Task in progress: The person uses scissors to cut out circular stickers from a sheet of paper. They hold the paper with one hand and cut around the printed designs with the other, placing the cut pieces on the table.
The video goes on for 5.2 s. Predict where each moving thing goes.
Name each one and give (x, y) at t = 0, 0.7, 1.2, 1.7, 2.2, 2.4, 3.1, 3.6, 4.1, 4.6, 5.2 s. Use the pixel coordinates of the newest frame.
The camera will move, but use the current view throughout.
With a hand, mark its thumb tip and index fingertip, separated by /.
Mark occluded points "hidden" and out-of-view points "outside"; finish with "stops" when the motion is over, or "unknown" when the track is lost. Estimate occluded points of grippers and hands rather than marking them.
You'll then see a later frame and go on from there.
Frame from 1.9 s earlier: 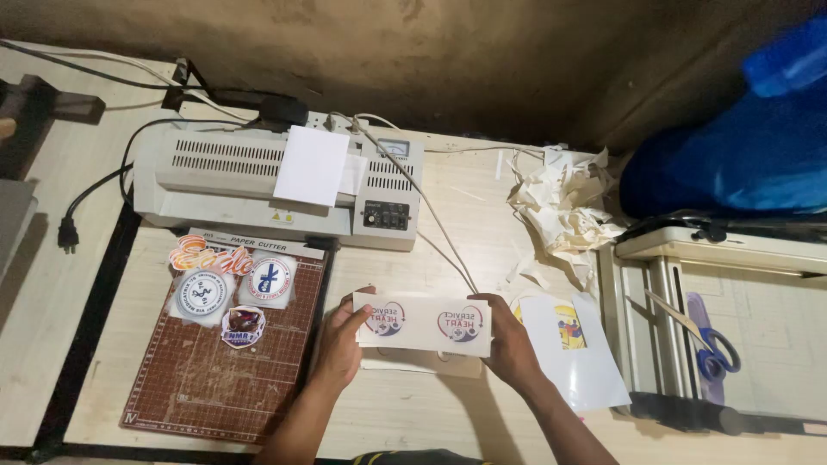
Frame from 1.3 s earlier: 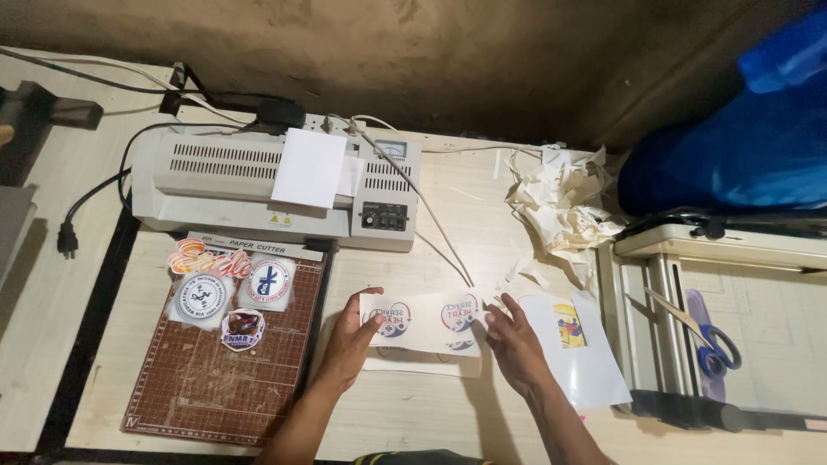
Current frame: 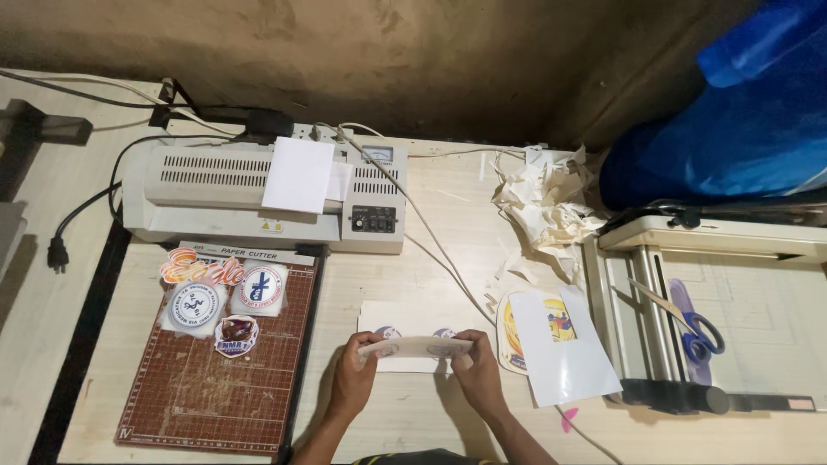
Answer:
white paper strip with two round logos: (415, 346) (410, 302) (394, 245) (384, 155) (420, 201) stops
white paper strip with two round logos: (413, 325) (413, 325) (413, 325) (413, 325) (413, 325) (413, 325) (437, 341) (455, 365) (456, 353) (453, 373) (434, 355)
blue-handled scissors: (686, 323) (686, 323) (686, 323) (686, 323) (690, 319) (687, 309) (550, 345) (514, 369) (546, 365) (541, 366) (553, 407)
left hand: (378, 351)/(379, 339) (362, 302)/(364, 292) (344, 261)/(347, 254) (337, 179)/(327, 168) (377, 308)/(374, 292) (427, 370)/(427, 353) (441, 371)/(445, 360) (442, 375)/(460, 361) (463, 401)/(454, 359) (499, 408)/(491, 383) (500, 379)/(484, 353)
right hand: (453, 352)/(458, 338) (467, 298)/(468, 288) (466, 268)/(465, 256) (496, 320)/(492, 314) (710, 340)/(717, 325) (699, 330)/(701, 313) (540, 360)/(540, 354) (505, 373)/(500, 378) (524, 386)/(527, 379) (529, 393)/(533, 388) (539, 446)/(538, 438)

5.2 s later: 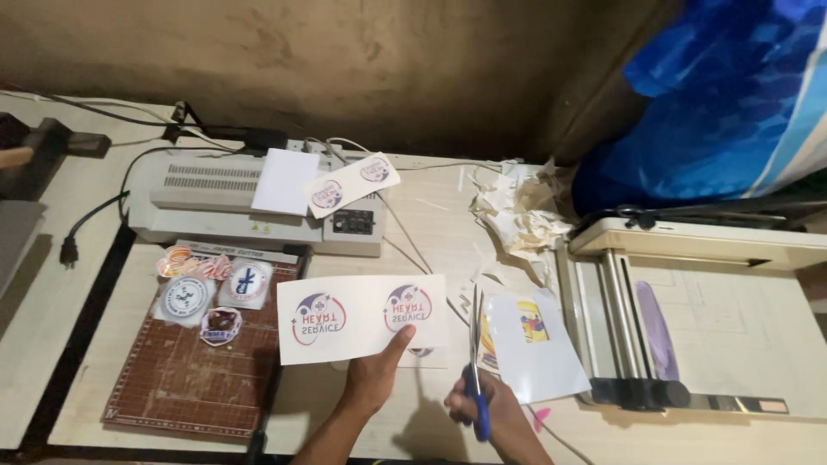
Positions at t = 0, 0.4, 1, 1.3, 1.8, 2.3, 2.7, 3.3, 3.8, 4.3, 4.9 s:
white paper strip with two round logos: (363, 316) (354, 295) (347, 278) (348, 275) (350, 277) (362, 287) (392, 270) (405, 293) (420, 282) (395, 255) (391, 222)
blue-handled scissors: (474, 371) (426, 367) (399, 325) (398, 320) (401, 323) (411, 305) (429, 297) (444, 279) (446, 261) (428, 274) (396, 317)
left hand: (410, 331)/(404, 314) (396, 296)/(393, 283) (379, 273)/(381, 263) (378, 270)/(379, 265) (380, 273)/(379, 265) (396, 287)/(396, 279) (416, 276)/(417, 271) (404, 303)/(411, 287) (383, 305)/(400, 289) (379, 292)/(387, 294) (375, 262)/(379, 259)
right hand: (451, 398)/(457, 396) (404, 409)/(413, 393) (383, 358)/(392, 354) (385, 350)/(392, 356) (389, 350)/(394, 359) (396, 332)/(403, 339) (416, 316)/(419, 327) (428, 305)/(436, 300) (424, 285)/(435, 291) (413, 292)/(420, 291) (381, 352)/(392, 350)

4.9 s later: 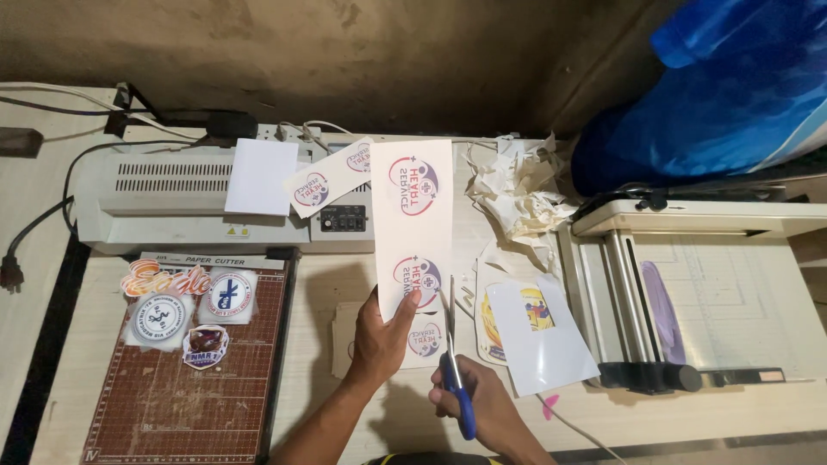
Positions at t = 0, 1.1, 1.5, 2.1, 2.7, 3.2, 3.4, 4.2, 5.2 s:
white paper strip with two round logos: (413, 231) (418, 233) (431, 258) (435, 259) (440, 271) (444, 279) (450, 285) (460, 279) (406, 294)
blue-handled scissors: (451, 359) (453, 358) (461, 343) (465, 342) (472, 326) (477, 322) (482, 319) (489, 301) (507, 280)
left hand: (417, 293)/(417, 285) (421, 293)/(420, 283) (430, 314)/(430, 303) (433, 317)/(429, 301) (436, 333)/(437, 318) (439, 335)/(440, 320) (440, 341)/(443, 321) (454, 330)/(452, 309) (353, 306)/(383, 300)
right hand: (429, 394)/(437, 386) (434, 383)/(439, 390) (438, 372)/(444, 375) (440, 363)/(448, 372) (444, 346)/(448, 353) (446, 340)/(449, 348) (453, 328)/(451, 328) (463, 306)/(460, 312) (475, 302)/(479, 297)

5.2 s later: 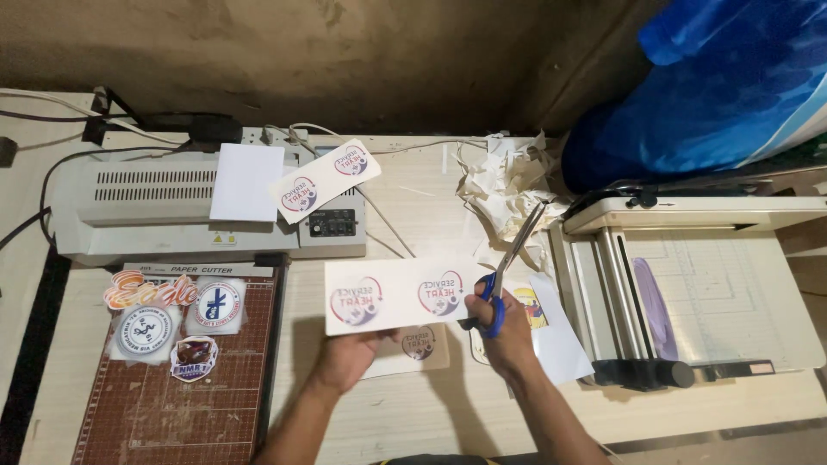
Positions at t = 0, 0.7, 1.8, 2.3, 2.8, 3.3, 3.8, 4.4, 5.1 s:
white paper strip with two round logos: (398, 294) (336, 283) (359, 284) (389, 274) (416, 263) (423, 287) (431, 266) (395, 233) (406, 229)
blue-handled scissors: (499, 276) (435, 357) (447, 344) (464, 322) (474, 310) (483, 296) (486, 285) (440, 351) (442, 345)
left hand: (345, 308)/(375, 301) (401, 283)/(397, 267) (422, 288)/(416, 271) (446, 289)/(441, 275) (459, 280)/(453, 269) (417, 280)/(422, 264) (437, 332)/(439, 307) (401, 280)/(403, 265) (410, 282)/(413, 262)
right hand: (467, 300)/(472, 294) (415, 393)/(422, 382) (422, 370)/(429, 375) (441, 344)/(448, 351) (454, 329)/(454, 335) (457, 321)/(465, 317) (457, 307)/(461, 307) (420, 383)/(427, 379) (424, 374)/(429, 373)

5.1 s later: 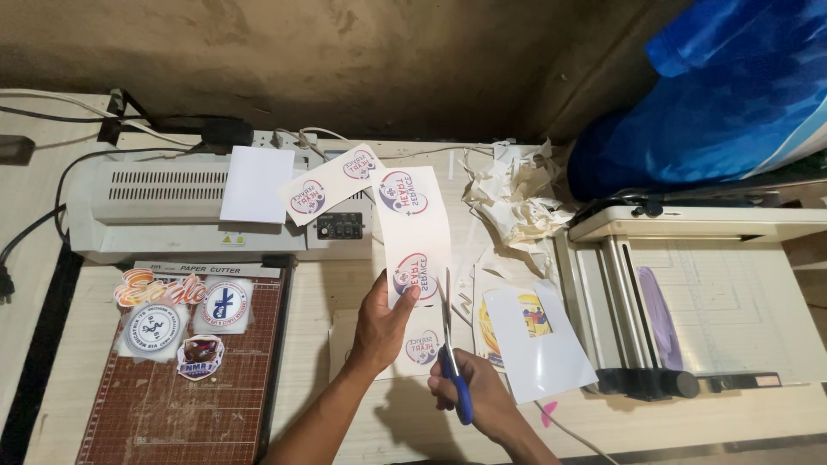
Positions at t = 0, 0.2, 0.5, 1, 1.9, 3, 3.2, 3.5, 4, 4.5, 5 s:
white paper strip with two round logos: (415, 235) (415, 235) (418, 233) (414, 245) (420, 258) (434, 283) (435, 283) (436, 284) (444, 306) (457, 297) (467, 283)
blue-handled scissors: (448, 351) (449, 350) (450, 350) (450, 350) (453, 340) (465, 331) (466, 332) (467, 332) (474, 329) (486, 319) (493, 309)
left hand: (418, 287)/(421, 268) (419, 287)/(420, 266) (420, 288)/(416, 260) (417, 287)/(416, 240) (417, 306)/(425, 254) (429, 326)/(439, 274) (430, 328)/(441, 276) (432, 332)/(442, 279) (433, 304)/(444, 262) (449, 298)/(458, 259) (461, 284)/(469, 250)
right hand: (430, 380)/(435, 379) (430, 379)/(436, 383) (432, 375)/(438, 382) (431, 376)/(438, 383) (431, 366)/(437, 371) (438, 360)/(436, 347) (444, 361)/(440, 353) (446, 362)/(443, 357) (446, 354)/(442, 344) (459, 337)/(454, 327) (474, 318)/(464, 318)

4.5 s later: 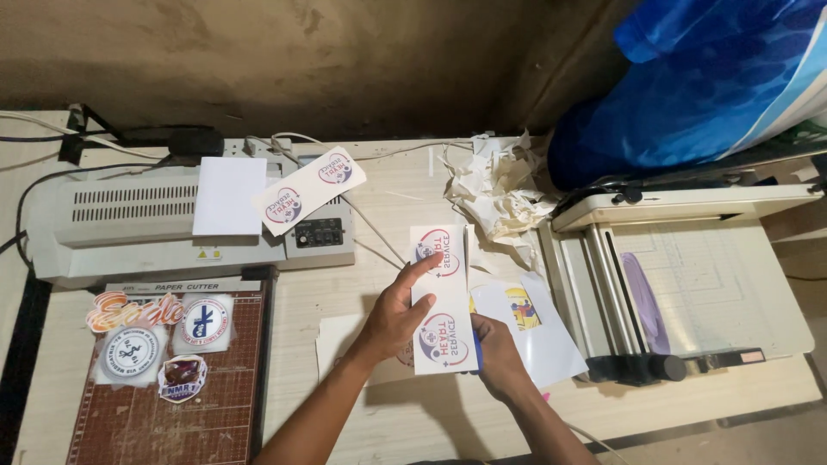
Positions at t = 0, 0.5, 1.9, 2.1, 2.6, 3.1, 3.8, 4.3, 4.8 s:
white paper strip with two round logos: (441, 298) (452, 282) (387, 306) (382, 310) (392, 310) (357, 270) (305, 192) stops
blue-handled scissors: (473, 316) (481, 306) (448, 287) (442, 288) (450, 283) (467, 280) (450, 306) (453, 317) (456, 333)
white paper strip with two round logos: (351, 342) (351, 342) (351, 342) (351, 342) (351, 342) (351, 342) (351, 342) (351, 342) (356, 375)
left hand: (433, 299)/(441, 259) (446, 284)/(453, 249) (329, 317)/(330, 314) (325, 322)/(324, 322) (332, 325)/(332, 326) (308, 299)/(306, 298) (277, 230)/(269, 230) (383, 355)/(369, 319) (379, 335)/(374, 335)
right hand: (447, 336)/(441, 327) (462, 316)/(452, 316) (424, 303)/(432, 301) (422, 315)/(436, 316) (434, 299)/(427, 302) (461, 288)/(446, 291) (443, 320)/(431, 320) (439, 339)/(447, 335) (443, 351)/(446, 348)

